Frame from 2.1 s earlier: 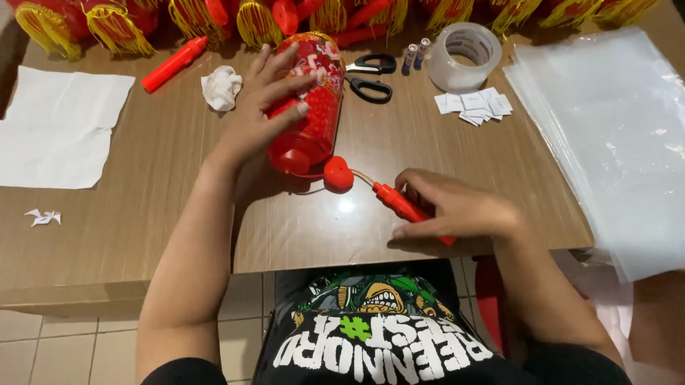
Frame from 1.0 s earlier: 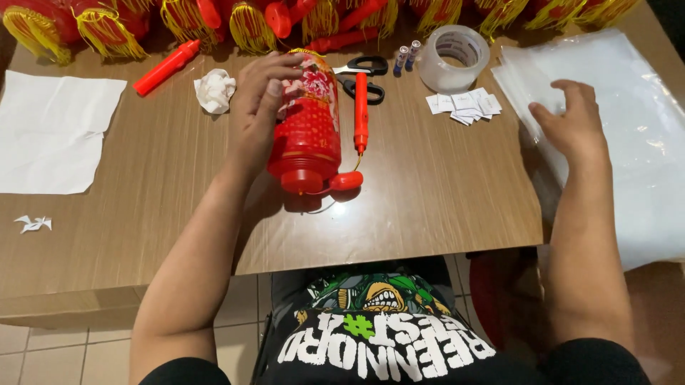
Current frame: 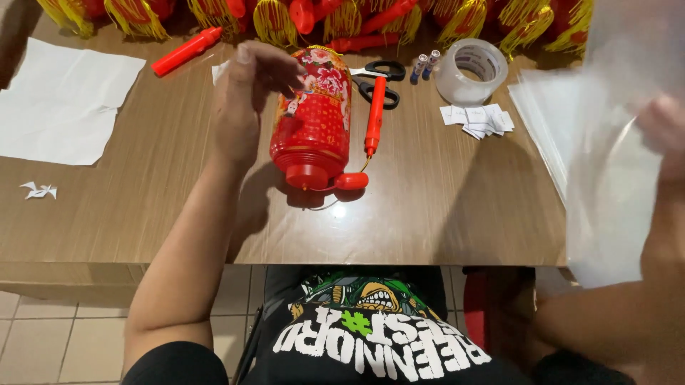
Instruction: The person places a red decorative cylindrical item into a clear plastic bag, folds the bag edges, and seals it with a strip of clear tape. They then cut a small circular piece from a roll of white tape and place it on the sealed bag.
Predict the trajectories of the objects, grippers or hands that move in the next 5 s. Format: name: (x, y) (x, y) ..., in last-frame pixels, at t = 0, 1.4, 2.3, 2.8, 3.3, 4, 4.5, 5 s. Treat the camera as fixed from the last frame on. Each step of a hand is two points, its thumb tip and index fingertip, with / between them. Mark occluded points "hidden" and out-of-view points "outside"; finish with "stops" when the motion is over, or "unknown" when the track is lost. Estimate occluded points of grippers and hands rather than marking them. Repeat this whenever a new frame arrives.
red decorative lantern with handle: (312, 118) (312, 118) (300, 95) (305, 76) (406, 88) (533, 103) (528, 109) (477, 176)
clear plastic bag: (626, 144) (317, 182) (305, 174) (297, 177) (292, 145) (294, 138) (300, 139) (305, 124)
left hand: (246, 54)/(292, 67) (247, 88)/(249, 94) (255, 99)/(264, 97) (266, 110)/(264, 130) (173, 55)/(176, 71) (384, 176)/(377, 133) (403, 180)/(411, 154) (381, 138)/(390, 115)
right hand: (676, 158)/(665, 100) (361, 117)/(367, 121) (344, 61)/(338, 83) (346, 66)/(320, 59) unknown

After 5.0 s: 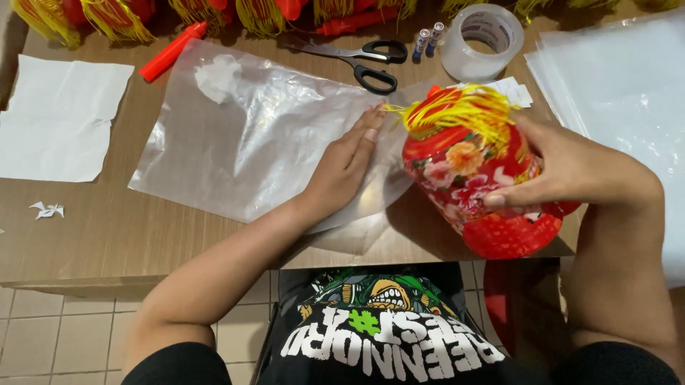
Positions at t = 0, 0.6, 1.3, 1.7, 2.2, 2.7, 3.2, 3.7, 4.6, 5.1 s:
red decorative lantern with handle: (479, 176) (458, 190) (306, 129) (289, 120) (320, 102) (314, 107) (325, 112) (325, 112) (294, 111) (302, 92)
clear plastic bag: (278, 139) (293, 147) (312, 123) (352, 119) (369, 131) (373, 131) (378, 149) (390, 146) (317, 156) (321, 142)
left hand: (374, 136)/(385, 107) (422, 152)/(437, 110) (539, 180)/(567, 146) (555, 217)/(578, 184) (524, 192)/(560, 155) (517, 242)/(558, 161) (471, 270)/(520, 197) (378, 220)/(416, 194) (257, 215)/(277, 210) (236, 191)/(254, 182)
right hand: (486, 204)/(476, 128) (418, 212)/(429, 137) (346, 173)/(339, 98) (287, 158)/(272, 58) (298, 100)/(286, 40) (308, 67)/(298, 56) (492, 181)/(473, 163) (578, 156)/(564, 151) (393, 199)/(380, 175) (415, 157)/(416, 161)

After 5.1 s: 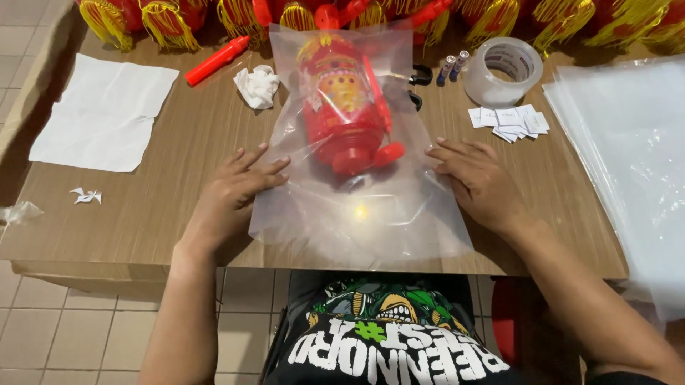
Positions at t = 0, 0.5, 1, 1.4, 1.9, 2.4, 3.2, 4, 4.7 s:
red decorative lantern with handle: (341, 105) (350, 105) (345, 107) (348, 104) (347, 107) (352, 109) (355, 102) (346, 114) (346, 114)
clear plastic bag: (353, 152) (355, 153) (354, 146) (358, 149) (354, 130) (358, 121) (361, 115) (353, 150) (353, 150)
left hand: (270, 192)/(288, 184) (280, 190)/(299, 166) (280, 190)/(303, 179) (278, 191)/(294, 172) (271, 181)/(287, 183) (265, 134)/(278, 155) (258, 134)/(227, 107) (172, 192)/(164, 173) (214, 178)/(255, 164)
right hand: (439, 172)/(439, 177) (417, 200)/(413, 163) (431, 179)/(398, 168) (431, 189)/(407, 167) (447, 194)/(427, 182) (453, 137)/(441, 157) (466, 126)/(469, 117) (422, 96)/(421, 78) (404, 114)/(419, 94)

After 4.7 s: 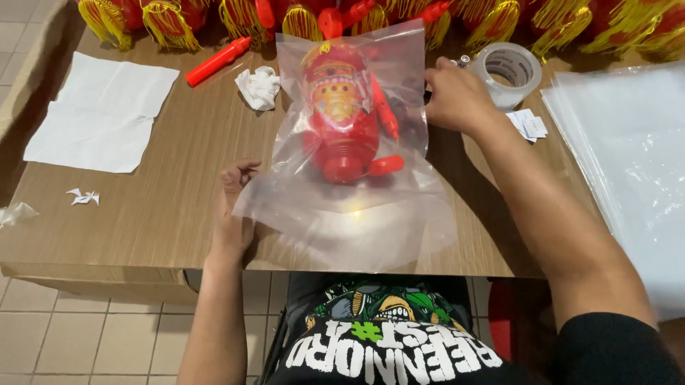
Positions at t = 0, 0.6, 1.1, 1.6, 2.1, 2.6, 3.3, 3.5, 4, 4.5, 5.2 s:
red decorative lantern with handle: (339, 110) (339, 110) (339, 110) (339, 110) (339, 110) (353, 104) (359, 108) stops
clear plastic bag: (351, 150) (351, 150) (359, 156) (358, 158) (357, 156) (351, 142) (361, 147) (357, 136) (350, 130) stops
black-handled scissors: (415, 94) (495, 196) (521, 191) (542, 201) stops
roll of clear tape: (505, 75) (505, 75) (505, 75) (505, 75) (505, 77) (552, 84) (484, 186) (471, 193) (448, 205) stops
left hand: (222, 178)/(261, 165) (242, 181)/(258, 173) (302, 202)/(276, 152) (322, 247)/(317, 222) (382, 246)/(390, 203) (361, 228)/(361, 185) (439, 278)/(463, 244) (437, 219)/(454, 178) (437, 185)/(449, 171) (434, 190)/(428, 194) (426, 210)/(419, 206)
right hand: (408, 116)/(423, 97) (511, 228)/(525, 207) (542, 223)/(553, 199) (508, 160)/(512, 134) (489, 88)/(498, 85) (569, 106)/(570, 92) (503, 211)/(502, 195) (487, 220)/(489, 204) (440, 246)/(448, 225) (438, 253)/(447, 237) (439, 254)/(447, 236)

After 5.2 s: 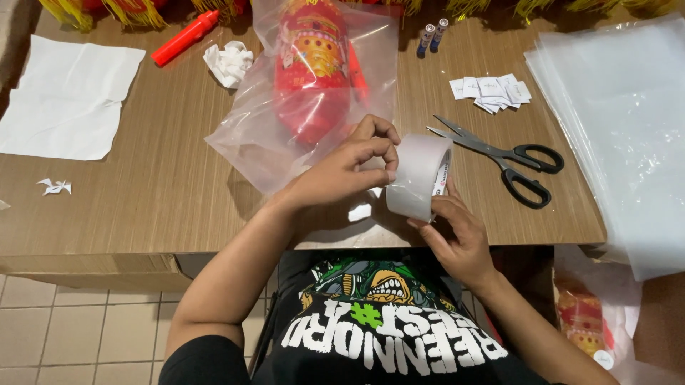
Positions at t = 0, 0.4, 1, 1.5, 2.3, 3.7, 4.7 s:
left hand: (394, 178)/(388, 174) (394, 183)/(385, 178) (399, 185)/(391, 181) (432, 148)/(419, 157) (448, 134)/(417, 145) (425, 116)/(433, 92) (392, 101)/(440, 132)
right hand: (413, 223)/(420, 205) (411, 222)/(416, 205) (408, 219)/(417, 201) (439, 200)/(456, 166) (451, 153)/(445, 153) (440, 147)/(455, 139) (425, 142)/(446, 137)

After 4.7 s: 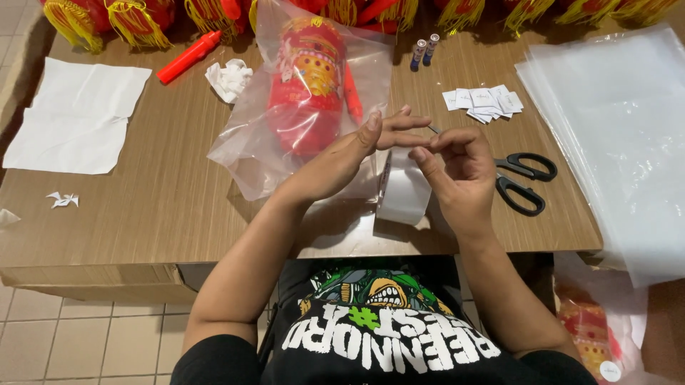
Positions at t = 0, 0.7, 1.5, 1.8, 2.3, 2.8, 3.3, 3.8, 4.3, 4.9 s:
black-handled scissors: (501, 169) (501, 169) (490, 165) (492, 164) (520, 187) (515, 160) (493, 151) (500, 149) (513, 145) (519, 161)
left hand: (380, 113)/(431, 142) (373, 117)/(428, 135) (370, 103)/(429, 147) (374, 99)/(431, 145) (372, 100)/(429, 140) (372, 98)/(430, 140) (372, 97)/(430, 141) (371, 96)/(428, 145) (377, 114)/(430, 117) (412, 205)/(394, 94)
right hand: (418, 151)/(437, 146) (403, 143)/(432, 127) (512, 197)/(516, 170) (514, 195)/(525, 171) (545, 214)/(546, 194) (539, 214)/(545, 155) (529, 203)/(524, 139) (546, 170)/(537, 137) (540, 177)/(546, 148) (537, 190)/(545, 174)

